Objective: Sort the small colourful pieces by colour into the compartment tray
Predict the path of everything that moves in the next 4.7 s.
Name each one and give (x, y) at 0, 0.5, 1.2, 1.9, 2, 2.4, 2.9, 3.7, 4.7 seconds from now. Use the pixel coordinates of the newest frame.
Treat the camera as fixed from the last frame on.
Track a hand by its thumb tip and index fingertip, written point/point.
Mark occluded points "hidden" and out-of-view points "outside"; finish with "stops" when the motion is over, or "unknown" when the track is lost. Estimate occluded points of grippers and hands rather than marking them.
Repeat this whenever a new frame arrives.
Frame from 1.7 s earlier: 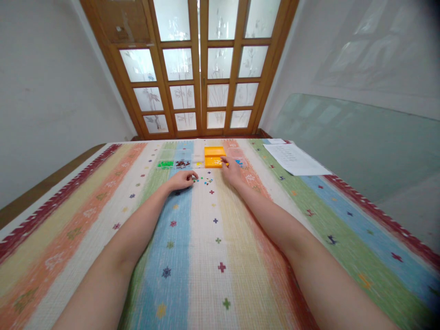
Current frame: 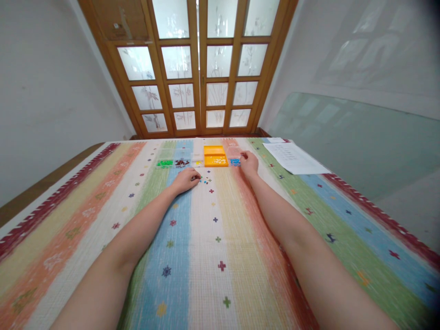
small dark red bead: (199, 180) (198, 179) (193, 171) (183, 162) hidden hidden hidden hidden hidden
small green bead: (201, 177) (201, 177) (201, 177) (201, 177) (201, 177) (201, 177) (201, 177) (186, 175) (159, 161)
left hand: (198, 180)/(201, 181) (197, 180)/(200, 181) (193, 175)/(193, 175) (182, 165)/(184, 163) (182, 164)/(184, 160) (192, 172)/(196, 170) (195, 176)/(200, 177) (185, 179)/(185, 180) (161, 163)/(161, 164)
right hand: (242, 157)/(240, 155) (232, 160)/(228, 159) (219, 169)/(215, 169) (217, 171)/(213, 171) stops

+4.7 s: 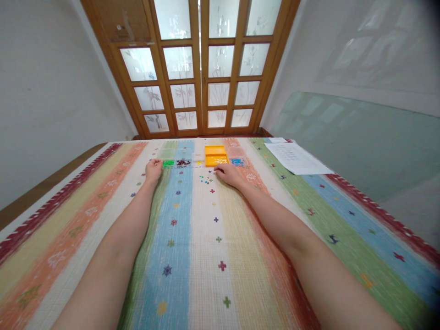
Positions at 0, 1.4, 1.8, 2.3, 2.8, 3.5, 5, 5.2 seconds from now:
small blue bead: (206, 182) (206, 182) (206, 181) (224, 160) (233, 159) hidden hidden hidden
left hand: (163, 163)/(163, 164) (166, 165)/(169, 163) (187, 170)/(190, 170) (197, 177)/(199, 178) (197, 179)/(200, 179) (198, 179)/(203, 178) (200, 180)/(207, 178) (200, 179)/(207, 178)
right hand: (217, 172)/(214, 171) (209, 182)/(207, 183) (209, 183)/(208, 183) (226, 163)/(223, 163) (236, 161)/(231, 158) (226, 163)/(222, 162) (222, 168)/(217, 167) (222, 168)/(218, 167)

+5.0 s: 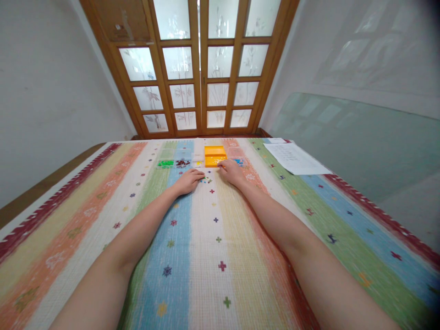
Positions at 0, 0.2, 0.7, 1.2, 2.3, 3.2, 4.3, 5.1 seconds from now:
small green bead: (203, 176) (203, 176) (184, 162) (159, 163) hidden hidden hidden hidden
small blue bead: (210, 179) (210, 179) (210, 179) (210, 179) (210, 175) (227, 158) hidden hidden
left hand: (200, 180)/(207, 178) (200, 179)/(206, 178) (178, 168)/(186, 163) (156, 168)/(160, 165) (169, 168)/(174, 164) (197, 179)/(201, 180) (204, 184)/(211, 182) (206, 184)/(212, 182)
right hand: (222, 168)/(217, 167) (221, 168)/(217, 167) (221, 168)/(217, 168) (221, 168)/(217, 168) (212, 175)/(210, 175) (228, 161)/(224, 161) stops

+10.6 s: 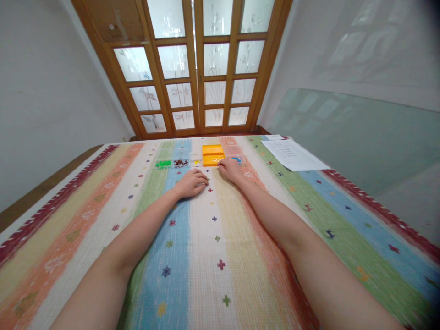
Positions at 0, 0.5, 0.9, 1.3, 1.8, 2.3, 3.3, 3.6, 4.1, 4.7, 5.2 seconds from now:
small dark red bead: (207, 182) (207, 180) (207, 181) (205, 182) (199, 174) (184, 163) hidden hidden hidden hidden hidden
small green bead: hidden hidden hidden hidden (200, 181) (200, 181) (200, 180) (195, 173) (198, 174) (201, 179) (195, 172)
left hand: (206, 186)/(210, 186) (206, 184)/(212, 184) (206, 185)/(211, 184) (205, 184)/(207, 186) (198, 176)/(200, 177) (183, 166)/(185, 164) (199, 182)/(201, 182) (196, 177)/(196, 177) (197, 179)/(199, 178) (201, 183)/(203, 183) (195, 175)/(196, 173)
right hand: (221, 166)/(218, 167) (221, 166)/(218, 167) (221, 166)/(218, 167) (221, 166)/(218, 168) (221, 166)/(218, 168) (221, 166)/(218, 167) (213, 169)/(210, 169) (211, 171)/(207, 172) stops

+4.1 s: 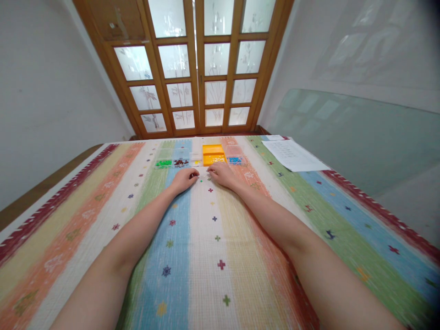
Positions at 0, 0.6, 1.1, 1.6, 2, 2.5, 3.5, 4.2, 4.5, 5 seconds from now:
small green bead: (198, 174) (201, 179) (195, 171) (159, 162) (156, 163) hidden hidden hidden hidden hidden
small blue bead: (204, 179) (204, 179) (204, 179) (204, 179) (204, 179) (204, 178) (237, 154) (231, 157) hidden hidden
small dark red bead: (208, 180) (208, 180) (208, 180) (208, 180) (208, 180) hidden hidden hidden (208, 179) (204, 169)
left hand: (197, 178)/(199, 178) (201, 182)/(203, 183) (195, 174)/(197, 173) (160, 163)/(160, 161) (155, 166)/(157, 163) (165, 165)/(168, 163) (210, 190)/(214, 181) (208, 185)/(213, 181) (207, 183)/(212, 183) (199, 170)/(207, 170)
right hand: (211, 172)/(207, 173) (210, 172)/(208, 172) (210, 172)/(208, 172) (211, 172)/(208, 173) (210, 173)/(208, 173) (206, 179)/(204, 180) (240, 157)/(237, 153) (235, 158)/(230, 157) (232, 159)/(228, 158) (229, 161)/(225, 160)

